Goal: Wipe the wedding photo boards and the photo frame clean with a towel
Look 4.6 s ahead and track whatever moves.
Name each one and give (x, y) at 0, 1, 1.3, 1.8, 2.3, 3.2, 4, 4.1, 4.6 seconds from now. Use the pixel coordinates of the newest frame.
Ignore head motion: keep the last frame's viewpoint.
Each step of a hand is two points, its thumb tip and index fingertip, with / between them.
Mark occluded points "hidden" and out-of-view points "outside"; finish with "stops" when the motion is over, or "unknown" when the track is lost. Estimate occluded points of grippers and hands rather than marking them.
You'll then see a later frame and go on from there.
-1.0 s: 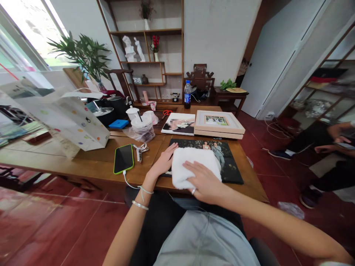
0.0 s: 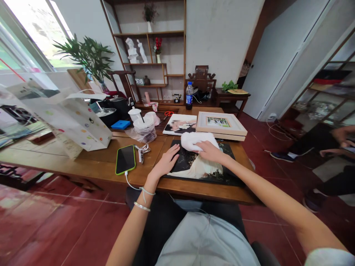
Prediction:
white folded towel: (199, 143) (203, 153) (201, 148) (208, 151) (211, 157) (221, 144) (215, 147) (219, 143) (224, 160)
right hand: (198, 150)/(192, 147) (208, 166)/(197, 162) (198, 164)/(191, 159) (210, 164)/(202, 161) (213, 175)/(204, 172) (219, 156)/(214, 154) (216, 161)/(212, 156) (218, 154)/(214, 149) (226, 176)/(220, 175)

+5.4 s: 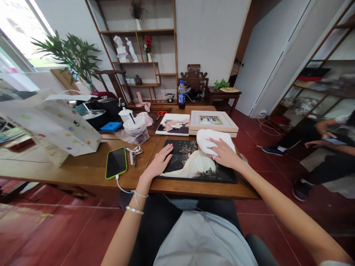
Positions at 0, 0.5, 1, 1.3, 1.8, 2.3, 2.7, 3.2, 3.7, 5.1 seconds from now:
white folded towel: (215, 143) (201, 174) (214, 142) (207, 153) (199, 150) (202, 150) (193, 170) (198, 143) (188, 175) (211, 142)
right hand: (210, 154)/(207, 151) (206, 198)/(196, 193) (211, 150)/(206, 144) (205, 170)/(199, 167) (202, 164)/(196, 161) (200, 166)/(193, 162) (199, 191)/(191, 187) (190, 153)/(188, 148) (184, 200)/(179, 193) (214, 148)/(208, 143)

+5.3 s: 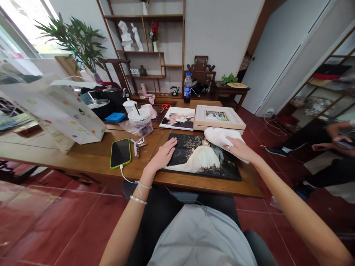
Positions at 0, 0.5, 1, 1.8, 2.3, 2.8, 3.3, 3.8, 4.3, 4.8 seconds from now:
white folded towel: (223, 139) (196, 143) (227, 145) (194, 169) (207, 136) (198, 164) (207, 141) (213, 153) (214, 156) (223, 146)
right hand: (225, 146)/(219, 139) (198, 156)/(188, 149) (229, 151)/(223, 145) (197, 189)/(184, 187) (203, 147)/(198, 141) (204, 185)/(192, 183) (208, 154)/(201, 150) (220, 167)/(209, 164) (225, 174)/(213, 172) (227, 162)/(218, 160)

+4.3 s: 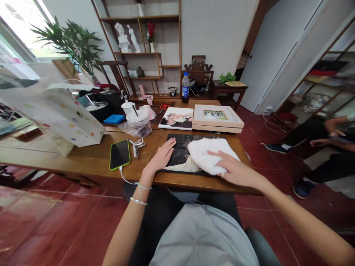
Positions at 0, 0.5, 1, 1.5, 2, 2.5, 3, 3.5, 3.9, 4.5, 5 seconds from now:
white folded towel: (212, 155) (222, 145) (219, 169) (217, 136) (214, 174) (212, 140) (198, 170) (199, 149) (200, 137) (193, 153) (195, 144)
right hand: (224, 173)/(212, 170) (225, 161)/(217, 158) (235, 191)/(220, 191) (219, 148)/(211, 144) (218, 198)/(206, 192) (210, 152)/(203, 147) (193, 194)/(189, 188) (202, 165)/(191, 160) (196, 150)/(190, 144) (190, 170)/(181, 163) (190, 159)/(184, 151)

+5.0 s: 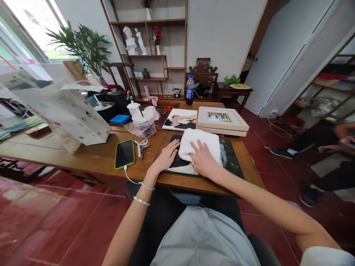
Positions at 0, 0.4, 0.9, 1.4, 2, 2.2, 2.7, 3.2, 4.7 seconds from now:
white folded towel: (200, 146) (197, 171) (196, 139) (195, 137) (227, 167) (226, 161) (223, 149) (211, 145) (217, 138)
right hand: (194, 161)/(188, 153) (204, 191)/(194, 191) (192, 141)/(188, 139) (191, 143)/(188, 139) (226, 189)/(219, 189) (225, 180)/(218, 178) (222, 164)/(213, 159) (211, 160)/(204, 155) (214, 146)/(210, 145)

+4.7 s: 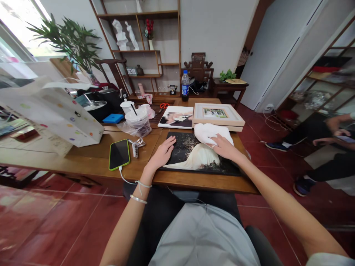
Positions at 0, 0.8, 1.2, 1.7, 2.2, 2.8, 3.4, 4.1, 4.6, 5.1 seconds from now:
white folded towel: (213, 134) (203, 149) (210, 135) (197, 163) (204, 134) (204, 143) (210, 136) (202, 161) (202, 136) (196, 162)
right hand: (210, 143)/(206, 141) (205, 166)/(196, 161) (207, 145)/(202, 141) (201, 187)/(194, 184) (201, 143)/(196, 140) (203, 157)/(195, 152) (209, 146)/(204, 143) (202, 181)/(194, 177) (196, 148)/(191, 143) (189, 178)/(184, 172)

